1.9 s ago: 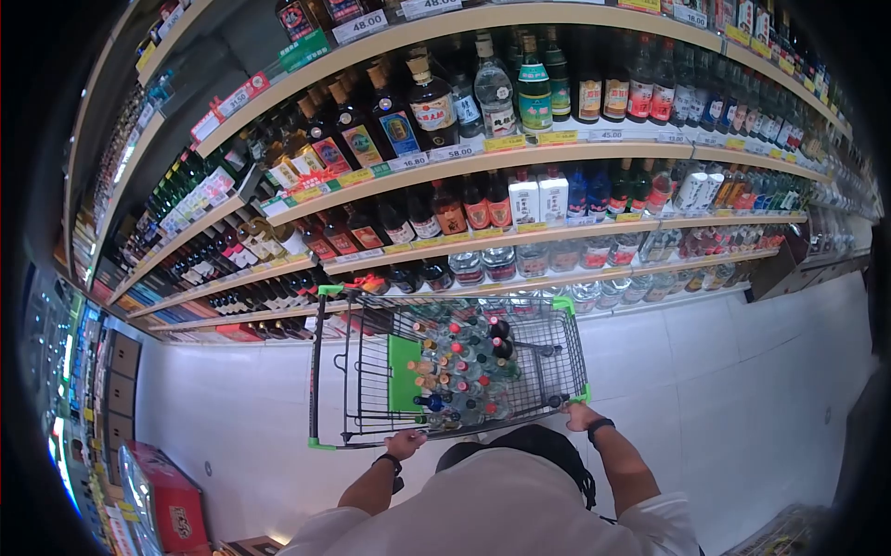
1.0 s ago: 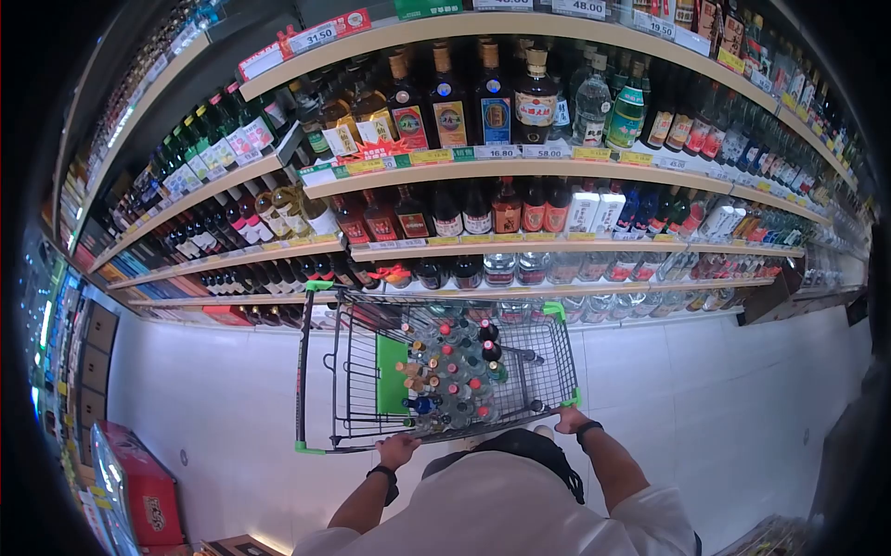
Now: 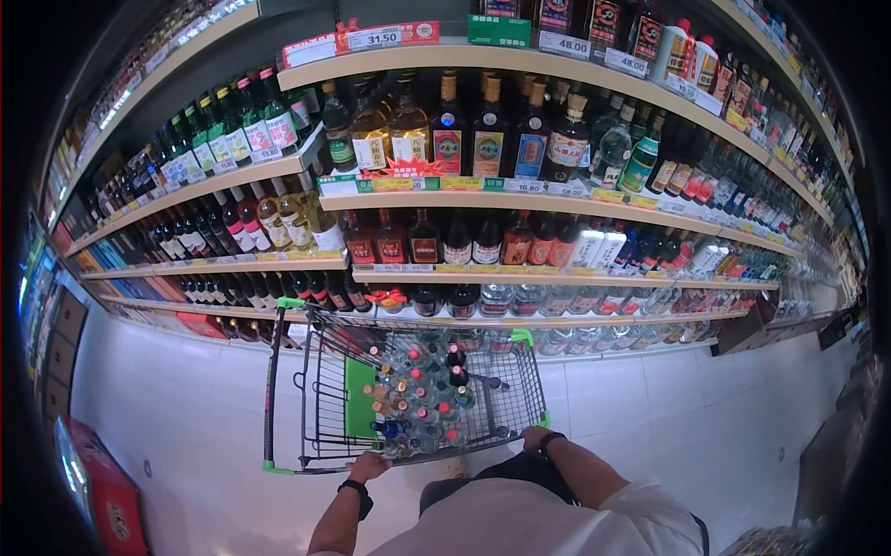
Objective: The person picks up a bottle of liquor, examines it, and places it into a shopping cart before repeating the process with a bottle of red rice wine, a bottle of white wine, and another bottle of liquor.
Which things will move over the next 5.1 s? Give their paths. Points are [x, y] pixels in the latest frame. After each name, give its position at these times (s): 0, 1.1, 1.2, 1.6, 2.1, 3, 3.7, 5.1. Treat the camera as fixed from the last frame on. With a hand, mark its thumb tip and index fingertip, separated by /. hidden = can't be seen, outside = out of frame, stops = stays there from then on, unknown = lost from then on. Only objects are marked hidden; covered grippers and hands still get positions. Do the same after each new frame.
green liquor bottle with teal label and gold cap: [640, 158] [640, 158] [640, 158] [640, 161] [644, 166] [674, 210] [633, 269] [617, 286]
left hand: [392, 466]/[386, 465] [587, 382]/[584, 379] [598, 390]/[593, 386] [591, 402]/[586, 397] [587, 398]/[584, 391] [615, 304]/[602, 291] [628, 296]/[658, 296] [599, 319]/[637, 317]
right hand: [526, 444]/[524, 442] [662, 224]/[661, 226] [667, 194]/[665, 193] [649, 137]/[655, 132] [653, 135]/[655, 135] [695, 172]/[689, 177] [659, 204]/[648, 210] [639, 209]/[625, 215]

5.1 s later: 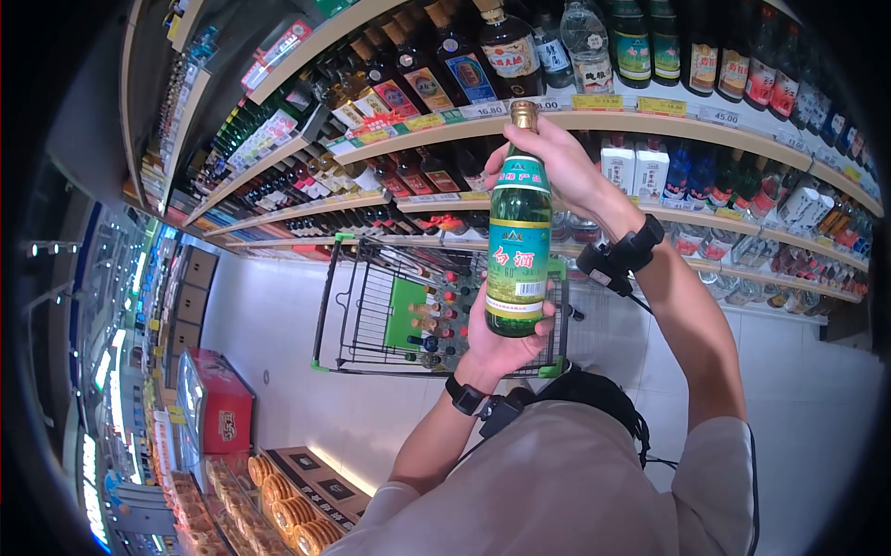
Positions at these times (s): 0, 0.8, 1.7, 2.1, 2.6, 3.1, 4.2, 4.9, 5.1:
green liquor bottle with teal label and gold cap: [518, 234] [486, 316] [514, 339] [507, 348] [505, 342] stops
left hand: [489, 274]/[551, 279] [443, 328]/[469, 341] [379, 341]/[386, 344] [361, 357]/[367, 359] [359, 360]/[365, 362] [367, 349]/[372, 352] [367, 323]/[369, 320] [420, 296]/[424, 295] [442, 282]/[447, 281]
right hand: [510, 125]/[508, 135] [454, 263]/[476, 269] [496, 338]/[506, 332] [494, 343]/[501, 339] [490, 338]/[494, 336] [502, 344]/[507, 345] [537, 364]/[542, 364] [582, 306]/[580, 304] [612, 264]/[607, 264]

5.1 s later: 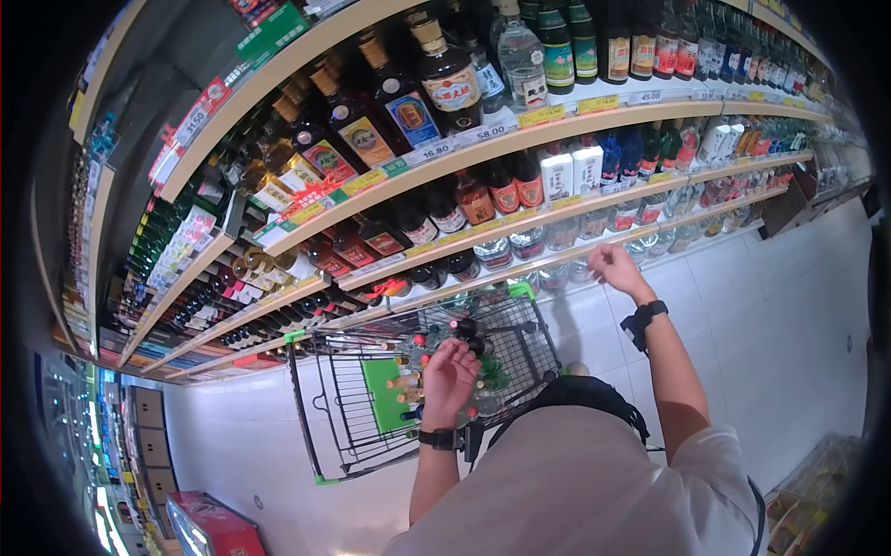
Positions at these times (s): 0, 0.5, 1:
left hand: [449, 345]/[454, 342] [472, 345]/[477, 342] [493, 345]/[497, 341]
right hand: [595, 262]/[590, 265] [607, 127]/[604, 131] [528, 36]/[534, 13]

